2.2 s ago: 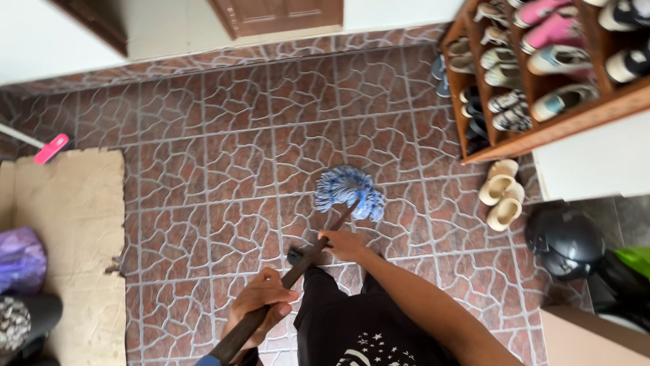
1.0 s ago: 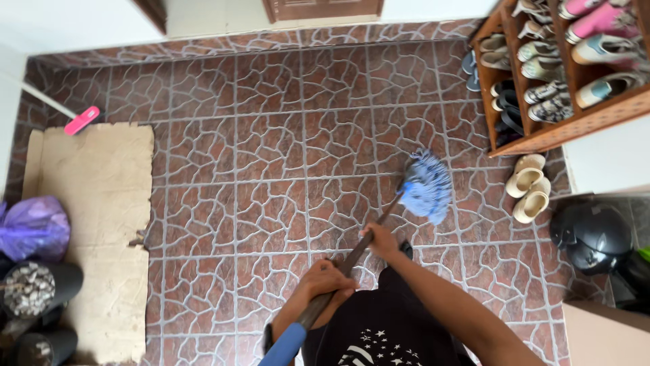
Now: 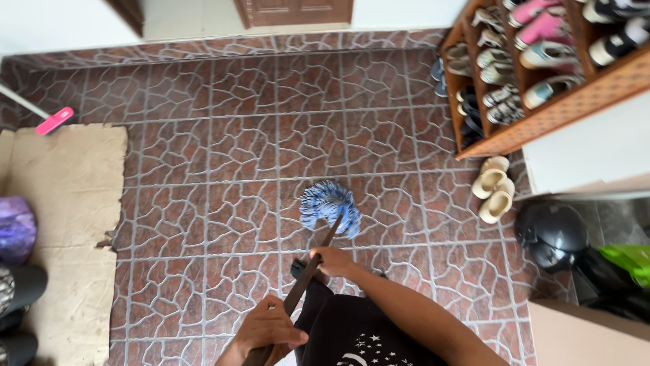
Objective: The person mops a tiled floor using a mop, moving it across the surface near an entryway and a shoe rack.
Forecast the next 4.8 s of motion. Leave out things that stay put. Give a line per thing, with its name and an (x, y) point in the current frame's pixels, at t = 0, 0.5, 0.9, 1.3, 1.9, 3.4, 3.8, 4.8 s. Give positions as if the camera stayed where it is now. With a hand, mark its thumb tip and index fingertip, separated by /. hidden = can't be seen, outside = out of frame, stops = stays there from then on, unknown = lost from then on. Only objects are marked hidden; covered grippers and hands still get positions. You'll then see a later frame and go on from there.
blue string mop with long handle: (324, 244) (432, 230) (431, 246) (385, 258) (264, 290) (443, 282) (373, 299) (348, 328)
left hand: (306, 334)/(304, 334) (401, 291)/(401, 288) (407, 308)/(409, 304) (342, 333)/(347, 329) outside (415, 347)/(416, 345) outside outside
right hand: (316, 265)/(313, 259) (413, 243)/(413, 229) (410, 255)/(415, 236) (359, 263)/(366, 250) (250, 303)/(258, 300) (420, 282)/(424, 267) (345, 300)/(354, 291) (341, 328)/(341, 320)

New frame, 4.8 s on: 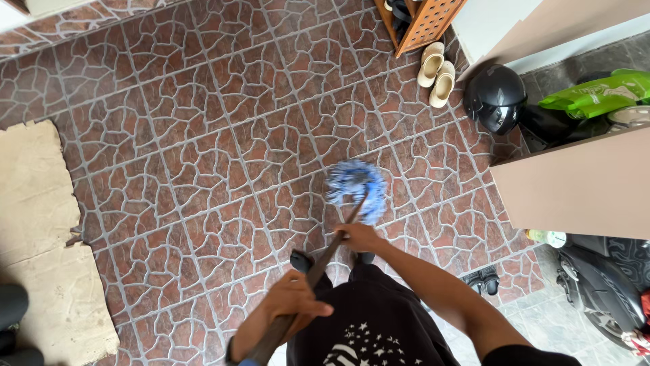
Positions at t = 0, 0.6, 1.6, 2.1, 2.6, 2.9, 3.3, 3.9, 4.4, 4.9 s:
blue string mop with long handle: (344, 227) (426, 215) (241, 311) (312, 245) (364, 199) (334, 219) (231, 302) (183, 349) (243, 275) (335, 215)
left hand: (318, 317)/(327, 312) (406, 281)/(413, 281) outside (285, 349)/(278, 347) (345, 269)/(346, 265) (308, 302)/(309, 297) outside outside outside (297, 288)/(297, 281)
right hand: (339, 243)/(337, 237) (405, 227)/(405, 220) (250, 324)/(255, 315) (310, 259)/(307, 253) (362, 209)/(356, 197) (324, 231)/(331, 224) (246, 309)/(243, 303) (218, 347)/(212, 341) (261, 284)/(258, 276) (335, 224)/(331, 216)

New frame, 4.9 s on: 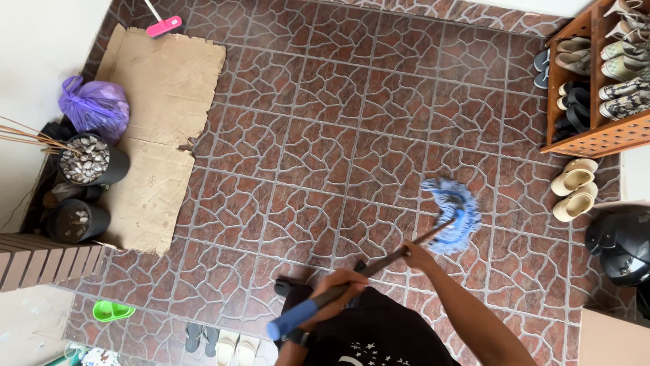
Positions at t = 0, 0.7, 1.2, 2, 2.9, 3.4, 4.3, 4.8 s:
blue string mop with long handle: (412, 245) (300, 263) (182, 275) (204, 244) (183, 217) (67, 231) (200, 186) (233, 178)
left hand: (363, 288)/(366, 281) (230, 322)/(231, 318) outside (107, 317)/(93, 312) (68, 269)/(65, 262) outside (71, 203)/(68, 194) (125, 189)/(126, 185)
right hand: (397, 254)/(396, 246) (306, 273)/(307, 266) (203, 293)/(213, 283) (227, 265)/(227, 253) (205, 229)/(212, 225) (102, 261)/(116, 257) (223, 218)/(225, 211) (258, 202)/(263, 191)

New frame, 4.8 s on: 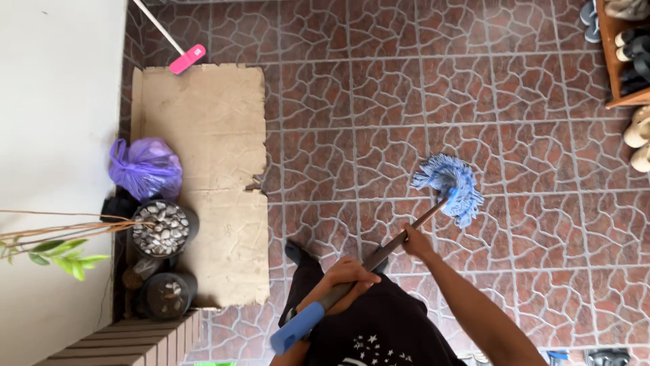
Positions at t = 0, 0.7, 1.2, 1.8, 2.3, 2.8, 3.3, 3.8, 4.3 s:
blue string mop with long handle: (411, 228) (246, 229) (264, 228) (387, 200) (403, 196) (298, 182) (207, 182) (236, 197) (340, 180)
left hand: (370, 285)/(376, 282) (209, 325)/(211, 322) (214, 325)/(210, 316) (345, 242)/(346, 237) (360, 240)/(366, 237) (237, 230)/(241, 226) (156, 247)/(155, 238) (162, 241)/(155, 234) (298, 221)/(298, 219)
right hand: (399, 234)/(400, 222) (252, 242)/(254, 234) (258, 248)/(265, 240) (372, 214)/(373, 206) (384, 202)/(391, 194) (300, 201)/(300, 188) (224, 204)/(231, 199) (253, 217)/(252, 209) (333, 194)/(330, 187)

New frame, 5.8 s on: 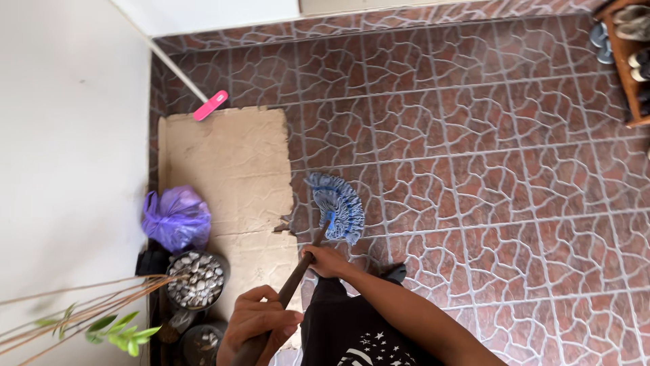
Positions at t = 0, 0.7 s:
blue string mop with long handle: (315, 245) (449, 214)
left hand: (299, 327)/(297, 318) (460, 262)/(468, 258)
right hand: (304, 265)/(305, 257) (416, 233)/(414, 221)

